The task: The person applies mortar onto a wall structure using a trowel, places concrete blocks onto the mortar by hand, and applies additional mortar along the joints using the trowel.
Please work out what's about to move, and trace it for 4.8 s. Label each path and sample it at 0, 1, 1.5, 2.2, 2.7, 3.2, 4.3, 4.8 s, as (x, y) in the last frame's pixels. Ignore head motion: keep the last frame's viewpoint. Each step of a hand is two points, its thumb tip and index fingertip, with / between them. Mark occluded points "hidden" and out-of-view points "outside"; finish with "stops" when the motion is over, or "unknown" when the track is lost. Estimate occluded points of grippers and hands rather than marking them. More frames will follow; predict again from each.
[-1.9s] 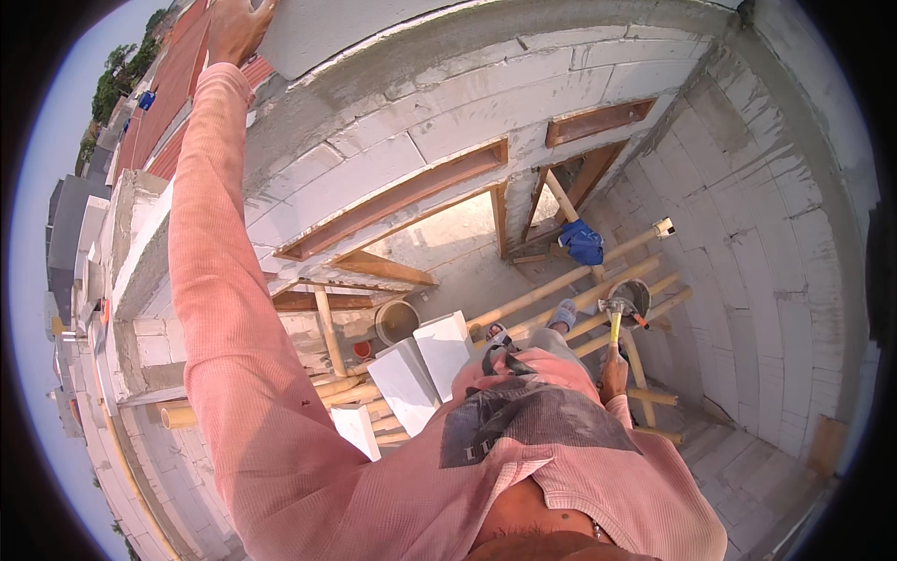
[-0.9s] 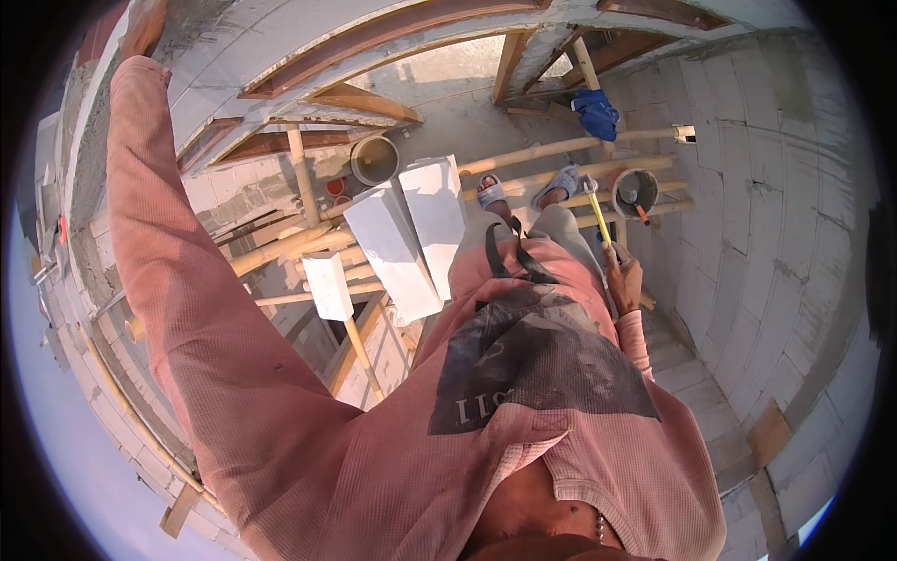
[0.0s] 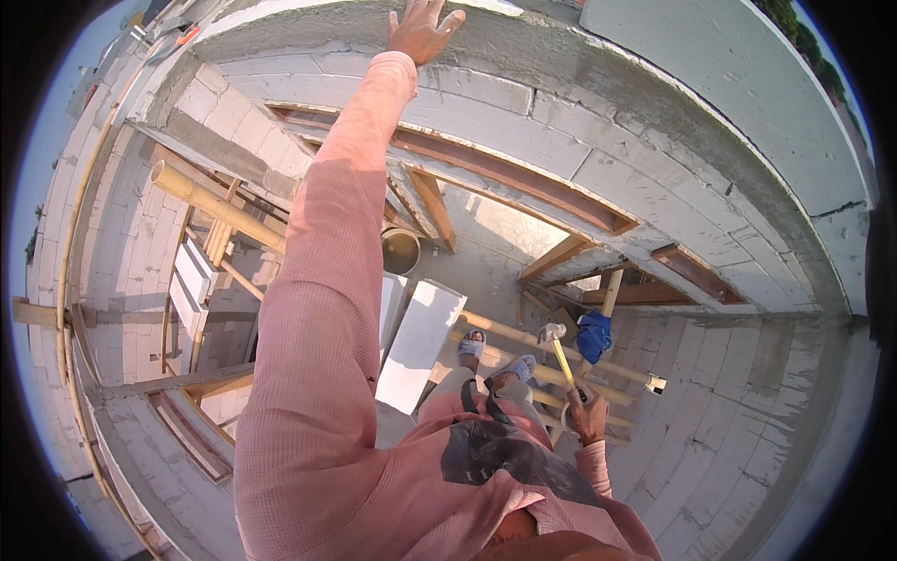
yellow-handled hammer: (563, 362) (525, 370) (517, 395) (479, 362) stops
orange-handled trowel: (579, 428) (579, 428) (579, 428) (579, 428) (581, 431) (586, 445) (669, 167) hidden
left hand: (465, 20)/outside (434, 422)/(423, 425) (455, 431)/(442, 401) (436, 417)/(423, 391) (436, 404)/(428, 378) (435, 408)/(427, 383) (428, 73)/(400, 52) (414, 77)/(387, 59)
right hand: (570, 390)/(575, 385) (526, 379)/(523, 383) (524, 411)/(525, 405) (502, 375)/(503, 368) (578, 440)/(584, 440) (566, 458)/(569, 465) (660, 182)/(656, 177) unknown

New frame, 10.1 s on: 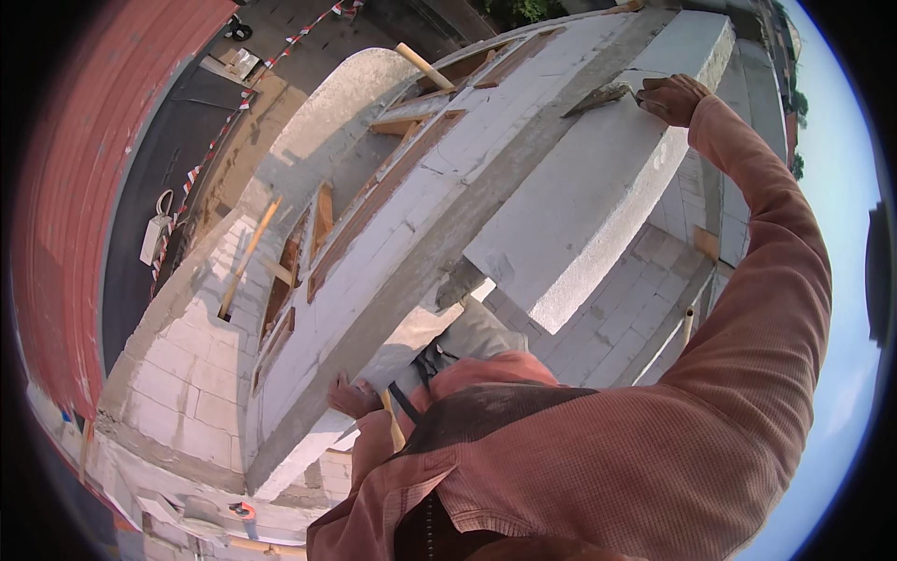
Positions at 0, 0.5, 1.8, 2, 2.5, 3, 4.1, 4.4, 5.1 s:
orange-handled trowel: (610, 97) (650, 158) (592, 343) (613, 314) (567, 312) (652, 286) (612, 264) (595, 293) (640, 255)
right hand: (648, 104)/(647, 101) (691, 209)/(689, 194) (555, 352)/(557, 346) (599, 348)/(578, 349) (563, 347)/(551, 370) (626, 320)/(635, 314) (596, 278)/(598, 260) (580, 305)/(579, 285) (652, 255)/(634, 216)

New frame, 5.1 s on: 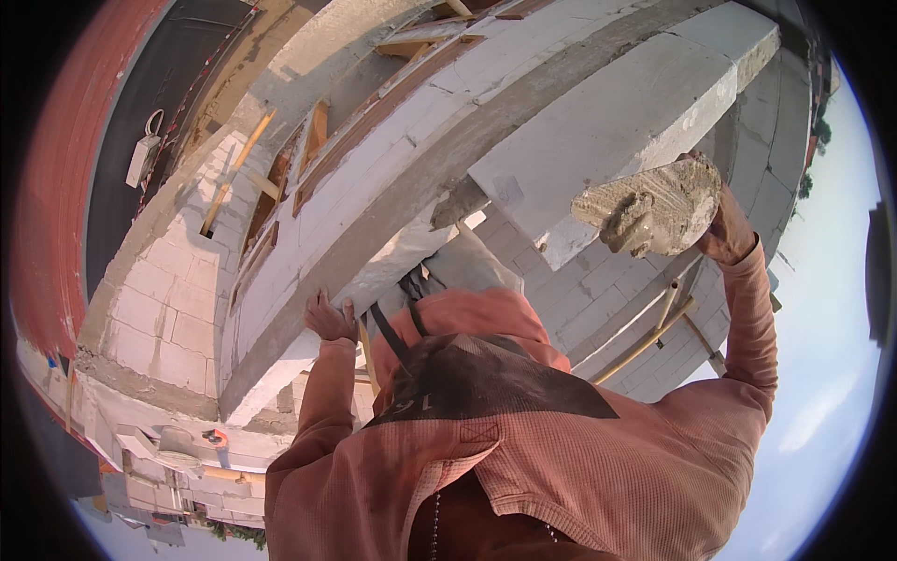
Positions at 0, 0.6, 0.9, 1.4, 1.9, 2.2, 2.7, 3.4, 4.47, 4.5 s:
orange-handled trowel: (659, 208) (543, 104) (537, 126) (527, 110) (554, 71) (571, 105) (580, 84) (538, 116) (481, 262) (479, 265)
right hand: (671, 212)/(660, 168) (575, 70)/(559, 71) (576, 92)/(567, 95) (579, 101)/(573, 97) (595, 60)/(586, 49) (611, 81)/(607, 79) (624, 67)/(619, 64) (582, 84)/(579, 83) (483, 287)/(494, 280) (482, 289)/(492, 282)

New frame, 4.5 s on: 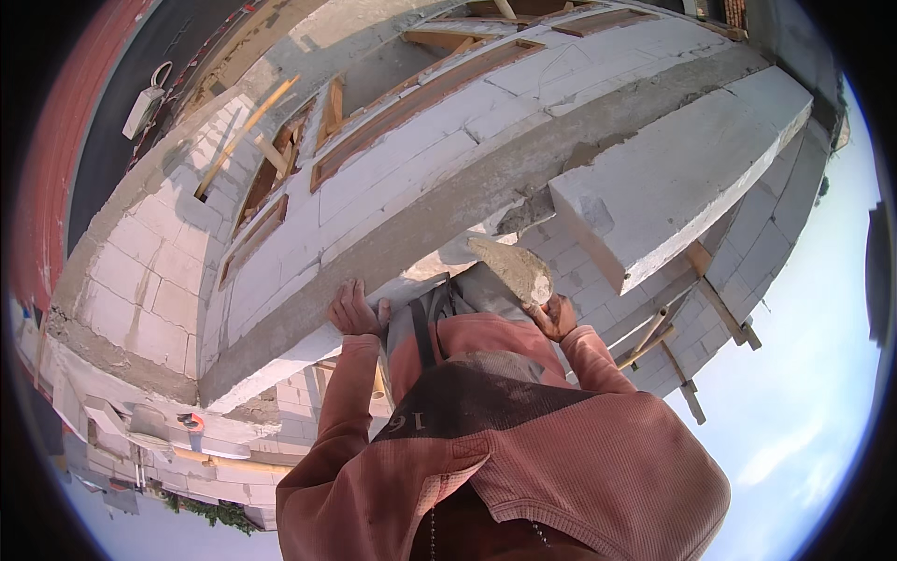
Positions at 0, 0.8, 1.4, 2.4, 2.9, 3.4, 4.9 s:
orange-handled trowel: (520, 276) (526, 234) (612, 123) (637, 113) (607, 119) (624, 120) (661, 83)
right hand: (524, 301)/(529, 295) (507, 262)/(508, 253) (561, 100)/(546, 109) (631, 88)/(621, 86) (592, 95)/(580, 99) (613, 84)/(597, 88) (648, 58)/(630, 57)

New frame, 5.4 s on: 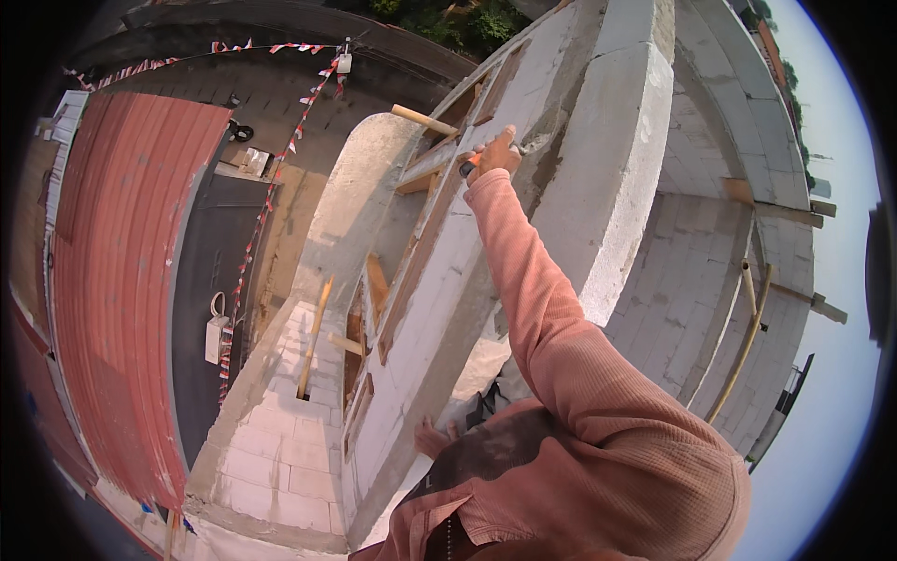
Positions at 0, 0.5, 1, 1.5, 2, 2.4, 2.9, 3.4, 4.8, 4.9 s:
orange-handled trowel: (530, 144) (528, 114) outside outside outside (621, 5) (618, 4) outside (634, 281) (599, 300)
left hand: (452, 420)/(424, 417) (465, 362)/(442, 358) (462, 374)/(440, 366) (462, 378)/(439, 369) (460, 380)/(438, 372) (461, 381)/(439, 374) (462, 381)/(440, 374) (461, 382)/(439, 373) (468, 375)/(436, 349) (465, 376)/(433, 348)
right hand: (502, 127)/(492, 138) (574, 113)/(582, 104) outside outside outside outside outside outside (615, 296)/(616, 305) (579, 307)/(577, 314)

